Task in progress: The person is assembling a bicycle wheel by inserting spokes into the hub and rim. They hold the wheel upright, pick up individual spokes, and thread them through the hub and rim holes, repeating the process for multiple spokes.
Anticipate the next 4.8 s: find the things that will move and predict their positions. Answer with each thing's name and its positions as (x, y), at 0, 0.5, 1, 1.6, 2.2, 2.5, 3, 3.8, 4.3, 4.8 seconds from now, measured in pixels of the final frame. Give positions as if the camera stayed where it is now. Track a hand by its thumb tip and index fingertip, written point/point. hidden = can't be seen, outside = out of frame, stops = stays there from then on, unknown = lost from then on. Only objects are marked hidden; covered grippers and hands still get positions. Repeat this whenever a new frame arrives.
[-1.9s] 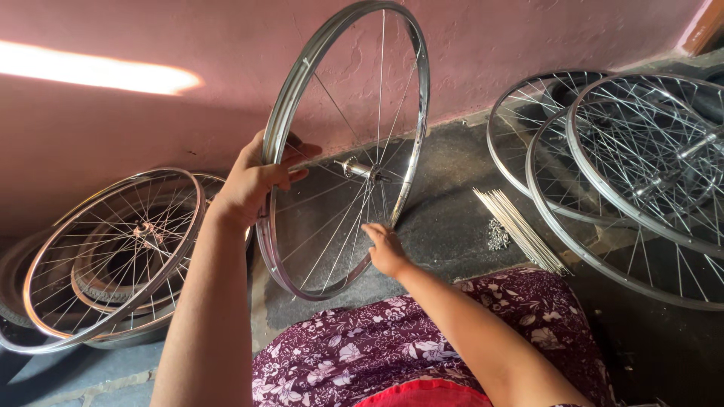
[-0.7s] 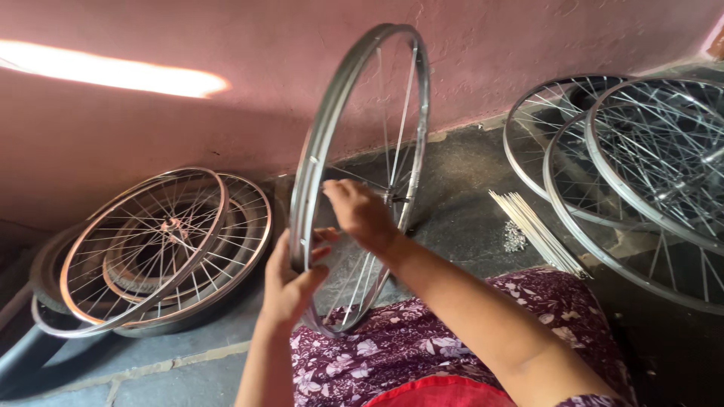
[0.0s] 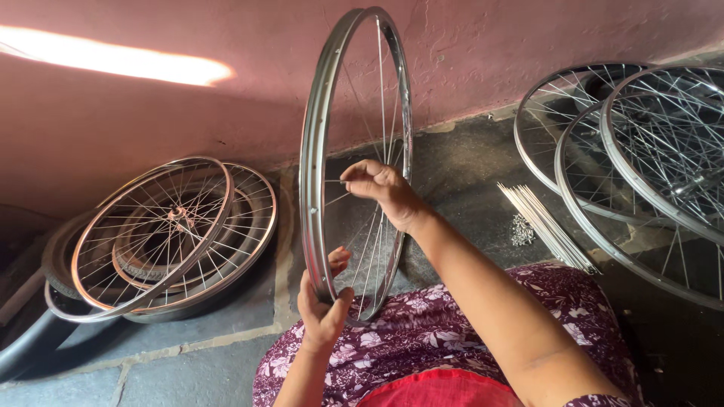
partly laced silver bicycle wheel: (358, 167) (355, 182) (343, 184) (330, 195) (320, 205) (320, 210) (366, 179) (390, 184) (400, 177) (395, 181)
left hand: (346, 292)/(334, 259) (352, 320)/(332, 287) (305, 266)/(301, 235) (287, 336)/(273, 308) (243, 351)/(247, 347) (254, 352)/(265, 353) (345, 277)/(335, 244) (420, 266)/(441, 249) (435, 237)/(443, 241) (435, 247)/(443, 255)
right hand: (352, 186)/(347, 179) (346, 203)/(343, 198) (339, 231)/(337, 212) (527, 249)/(528, 246) (523, 255)/(529, 245) (523, 254)/(527, 247) (508, 228)/(507, 229) (436, 347)/(434, 341) (438, 346)/(436, 340) (448, 341)/(444, 335)

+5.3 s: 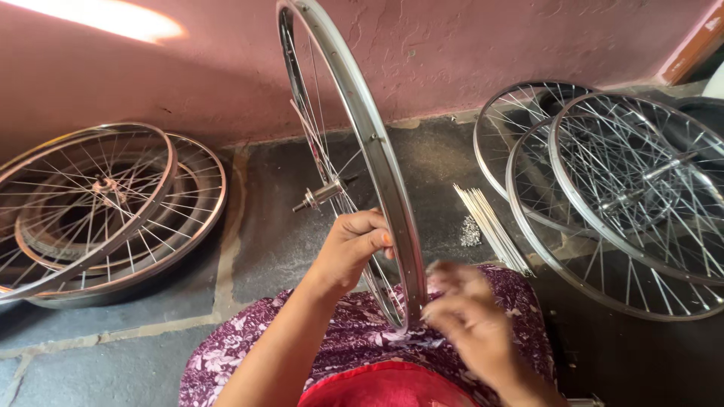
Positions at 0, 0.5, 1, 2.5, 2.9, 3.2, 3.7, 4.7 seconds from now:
partly laced silver bicycle wheel: (351, 179) (352, 177) (350, 176) (341, 181) (337, 180) (335, 181) (344, 180) (324, 167)
left hand: (391, 237)/(397, 240) (393, 230)/(399, 227) (396, 228)/(403, 224) (380, 235)/(394, 231) (372, 239)/(383, 245) (369, 244)/(380, 239) (377, 225)/(382, 192) (240, 263)/(251, 206)
right hand: (428, 315)/(428, 312) (413, 240)/(414, 229) (408, 236)/(408, 222) (435, 262)/(435, 230) (410, 253)/(406, 237) (404, 256)/(399, 242) (389, 263)/(381, 268) (366, 262)/(357, 248)

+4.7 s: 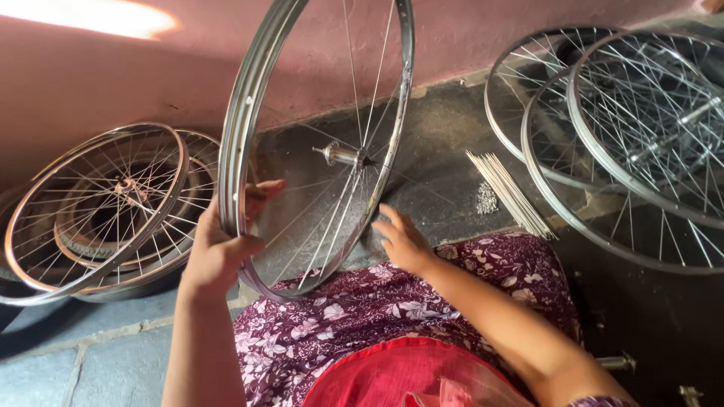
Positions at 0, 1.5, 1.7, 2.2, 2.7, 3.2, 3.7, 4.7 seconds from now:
partly laced silver bicycle wheel: (328, 147) (326, 134) (328, 141) (328, 147) (333, 165) (328, 165) (302, 161) (308, 163)
left hand: (257, 249)/(261, 193) (276, 234)/(283, 187) (280, 242)/(285, 196) (319, 277)/(307, 240) (314, 207)/(303, 165) (298, 276)/(299, 227) (257, 284)/(258, 240) (261, 291)/(262, 256)
right hand: (383, 239)/(373, 226) (315, 133)/(328, 137) (333, 134)/(346, 131) (336, 157)/(333, 158) (332, 181)/(328, 185) (320, 200)/(316, 201) (416, 183)/(414, 173) (498, 222)/(499, 217)

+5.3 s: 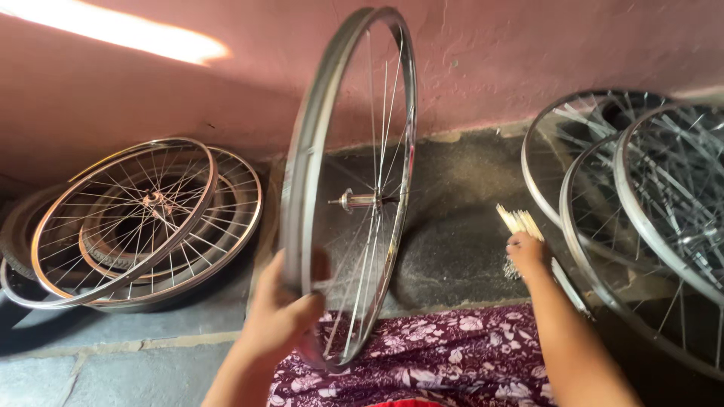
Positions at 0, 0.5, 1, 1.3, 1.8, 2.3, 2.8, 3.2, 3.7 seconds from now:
partly laced silver bicycle wheel: (353, 194) (391, 193) (390, 199) (396, 197) (382, 203) (380, 206) (371, 211) stops
small metal spoke nipple: hidden hidden hidden hidden hidden (467, 280) (422, 264) (417, 266) hidden
left hand: (321, 298)/(321, 265) (447, 282)/(436, 247) (419, 264)/(435, 257) (425, 258)/(435, 257) (426, 263)/(435, 265) (425, 256)/(438, 255) (417, 254)/(428, 250) stops
right hand: (505, 245)/(504, 241) (423, 373)/(419, 362) (415, 370)/(414, 371) (419, 372)/(418, 371) (437, 366)/(435, 365) (471, 286)/(475, 272) (427, 274)/(429, 263) (420, 273)/(423, 261) (413, 281)/(419, 266)

